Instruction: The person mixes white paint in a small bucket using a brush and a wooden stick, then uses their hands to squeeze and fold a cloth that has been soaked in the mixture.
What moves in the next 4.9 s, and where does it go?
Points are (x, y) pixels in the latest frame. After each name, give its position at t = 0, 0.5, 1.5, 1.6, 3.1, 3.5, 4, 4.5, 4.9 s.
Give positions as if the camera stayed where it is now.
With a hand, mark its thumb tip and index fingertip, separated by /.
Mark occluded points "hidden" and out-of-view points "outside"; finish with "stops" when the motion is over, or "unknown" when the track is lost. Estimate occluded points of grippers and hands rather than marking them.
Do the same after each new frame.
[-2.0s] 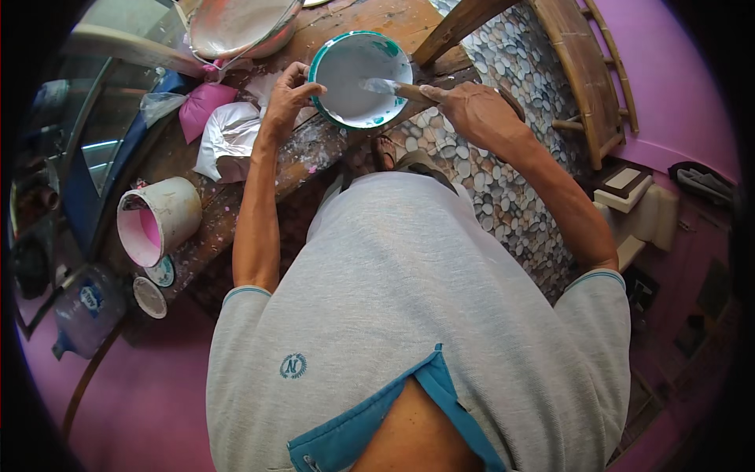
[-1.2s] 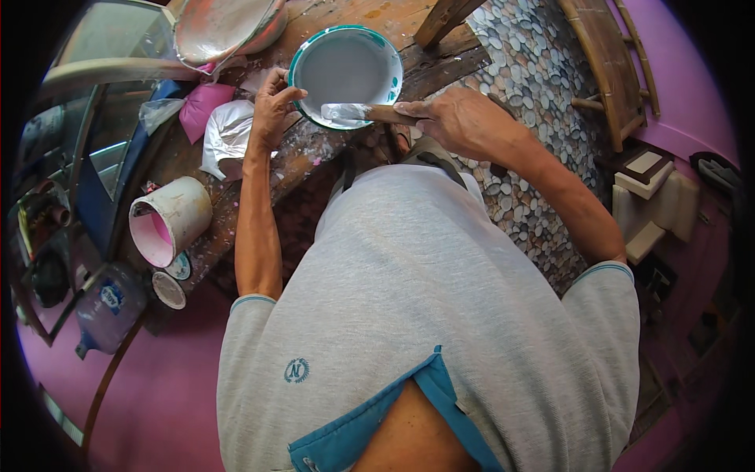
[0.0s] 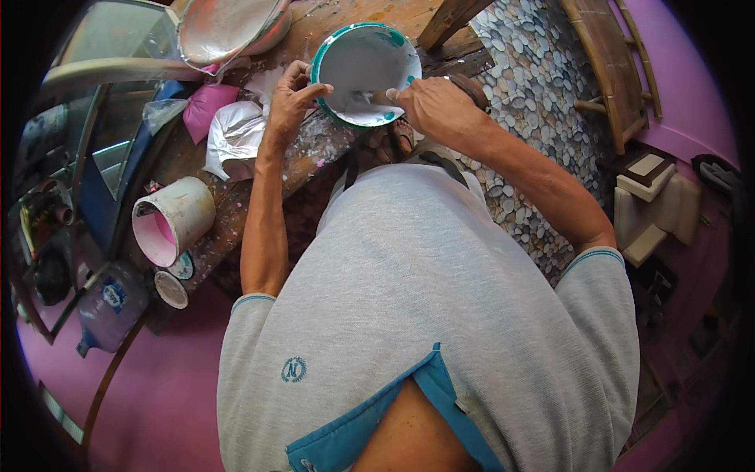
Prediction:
small teal-rimmed bucket of white paint: (365, 74) (374, 70) (377, 73) (377, 73) (379, 66) (375, 68) (379, 67) (380, 68) (374, 71)
flat wooden stirring stick: (381, 99) (372, 88) (400, 82) (398, 88) (399, 83) (387, 55) (383, 75) (389, 95) (400, 66)
left hand: (327, 87)/(319, 79) (352, 81)/(336, 74) (353, 78)/(341, 70) (353, 77)/(341, 70) (354, 70)/(343, 63) (354, 70)/(339, 65) (355, 71)/(341, 65) (354, 73)/(339, 67) (346, 78)/(334, 71)
right hand: (410, 103)/(411, 103) (399, 88)/(399, 86) (418, 74)/(423, 77) (416, 82)/(421, 85) (421, 79)/(422, 84) (413, 62)/(404, 52) (412, 78)/(400, 67) (418, 96)/(403, 85) (420, 72)/(415, 65)

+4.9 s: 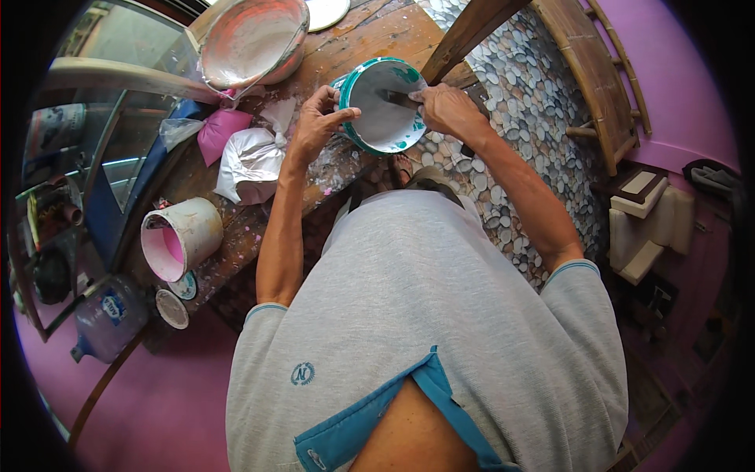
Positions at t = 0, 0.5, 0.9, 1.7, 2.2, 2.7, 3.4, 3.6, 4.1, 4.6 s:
small teal-rimmed bucket of white paint: (381, 105) (372, 109) (349, 109) (341, 120) stops
flat wooden stirring stick: (403, 100) (373, 99) (375, 120) (338, 110) (347, 127) (356, 135) (351, 124) (359, 103) (349, 112) (351, 125)
left hand: (356, 111)/(345, 104) (349, 116)/(337, 109) (325, 131)/(315, 128) (326, 139)/(321, 139) (304, 214)/(309, 218) (282, 243)/(281, 250) (281, 253)/(279, 251) stops
right hand: (421, 106)/(416, 100) (394, 106)/(385, 95) (389, 114)/(390, 112) (352, 100)/(355, 98) (360, 109)/(362, 108) (369, 120)/(371, 118) (366, 111)/(367, 109) (367, 97)/(372, 94) (360, 102)/(363, 101) (363, 114)/(367, 111)

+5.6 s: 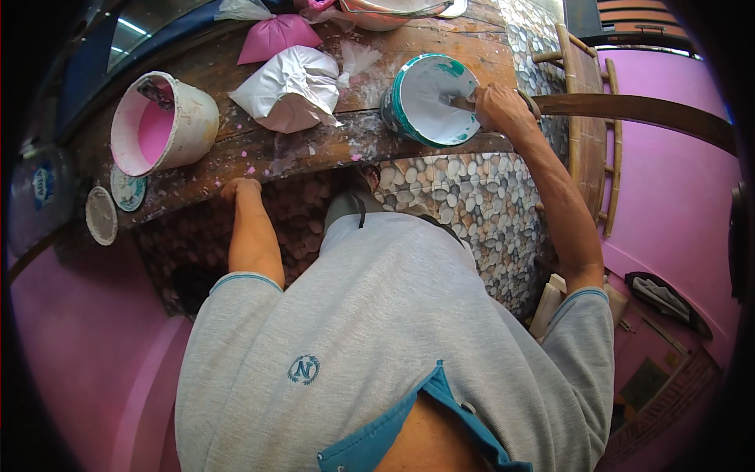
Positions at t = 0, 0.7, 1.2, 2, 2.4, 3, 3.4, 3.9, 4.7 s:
flat wooden stirring stick: (464, 104) (457, 100) (439, 100) (463, 108) (433, 111) (437, 118) (443, 126) (444, 131) (440, 122)
right hand: (480, 101)/(480, 101) (474, 97)/(473, 99) (461, 104)/(455, 95) (478, 107)/(478, 104) (453, 113)/(449, 109) (456, 119)/(456, 112) (461, 121)/(457, 112) (464, 126)/(459, 118) (466, 125)/(461, 119)

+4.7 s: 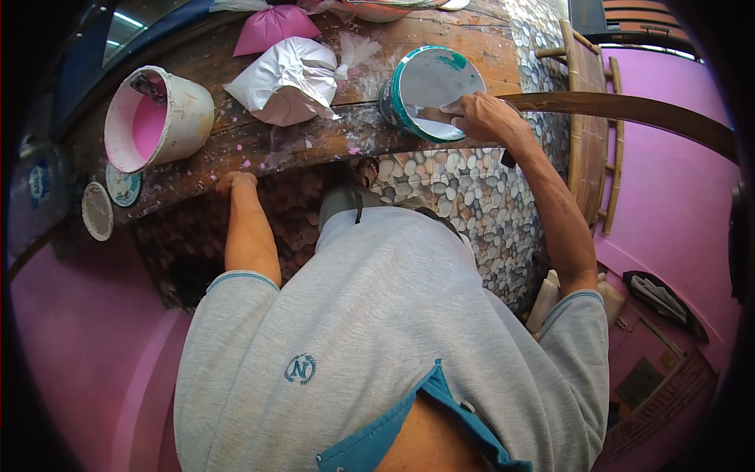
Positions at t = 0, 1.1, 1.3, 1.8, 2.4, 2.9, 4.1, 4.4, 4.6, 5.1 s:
flat wooden stirring stick: (440, 116) (443, 123) (461, 113) (440, 86) (461, 101) (428, 97) (448, 121) (445, 106) (436, 120) (440, 117)
left hand: (248, 189)/(243, 195) (244, 193)/(241, 199) (245, 193)/(243, 200) (247, 190)/(247, 199) (245, 187)/(250, 193) (241, 182)/(249, 185) (257, 182)/(243, 170) (320, 166)/(320, 139) (344, 143)/(339, 118) (401, 104)/(387, 93)
right hand: (467, 120)/(462, 113) (461, 120)/(458, 116) (472, 109)/(473, 105) (461, 85)/(458, 88) (476, 96)/(478, 100) (451, 99)/(448, 104) (469, 117)/(466, 114) (463, 108)/(462, 108) (457, 117)/(453, 115) (458, 114)/(457, 114)

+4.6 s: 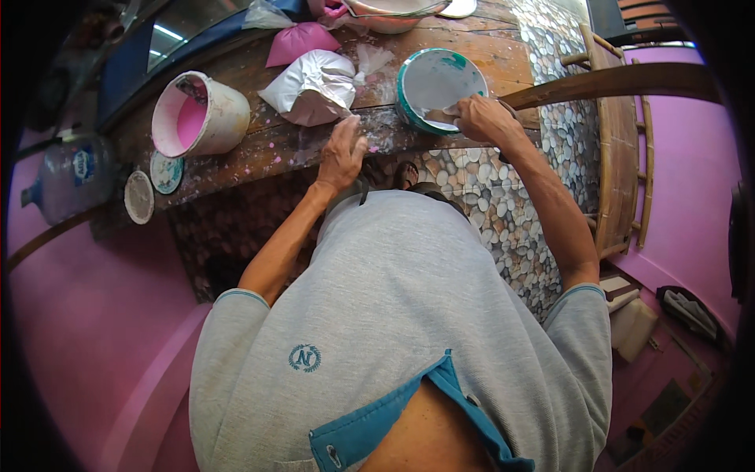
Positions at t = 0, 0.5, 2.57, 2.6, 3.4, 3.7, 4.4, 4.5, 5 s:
small teal-rimmed bucket of white paint: (441, 91) (438, 91) (470, 104) stops
flat wooden stirring stick: (445, 117) (448, 113) (472, 103) (469, 104) (460, 120) (462, 114) (470, 135) (463, 124) (469, 132)
left hand: (362, 140)/(357, 118) (410, 103)/(399, 94) (442, 111)/(433, 97) (442, 110)/(433, 97) (443, 112)/(435, 98) stops
right hand: (463, 112)/(461, 112) (464, 110)/(465, 110) (490, 115)/(484, 115) (486, 117)/(480, 116) (486, 127)/(479, 131) (484, 125)/(477, 123) (488, 136)/(486, 136) (485, 129)/(481, 129) (490, 130)/(484, 132)

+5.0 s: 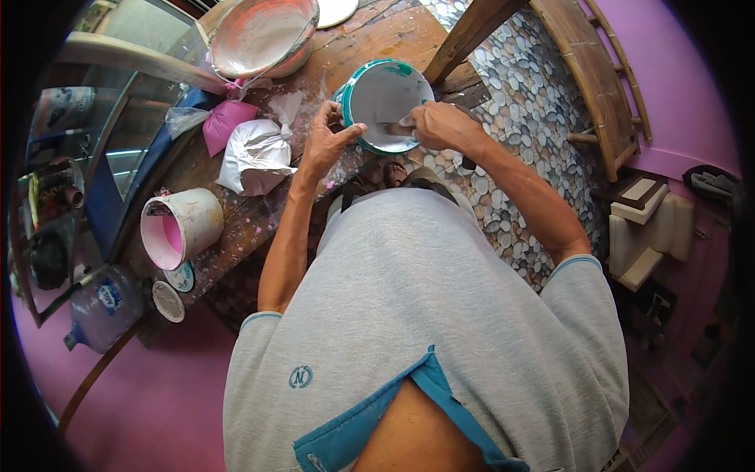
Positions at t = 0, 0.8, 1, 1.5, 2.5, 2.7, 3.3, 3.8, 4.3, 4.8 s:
small teal-rimmed bucket of white paint: (386, 105) (379, 108) (377, 107) (379, 107) (381, 105) (383, 105) (385, 107) (380, 104) (372, 107) (364, 110)
flat wooden stirring stick: (399, 130) (384, 108) (390, 123) (388, 134) (404, 119) (394, 135) (404, 94) (385, 135) (399, 94) (374, 103)
left hand: (363, 127)/(351, 116) (359, 131)/(347, 121) (357, 131)/(344, 122) (360, 130)/(347, 122) (360, 126)/(348, 117) (365, 125)/(351, 116) (370, 127)/(356, 116) (359, 128)/(347, 118) (354, 132)/(341, 123) (344, 136)/(333, 129)
right hand: (416, 118)/(415, 120) (408, 104)/(403, 103) (412, 115)/(409, 117) (407, 123)/(407, 124) (418, 115)/(422, 117) (414, 125)/(418, 125) (420, 91)/(423, 93) (400, 126)/(404, 127) (412, 91)/(415, 93) (388, 102)/(393, 102)

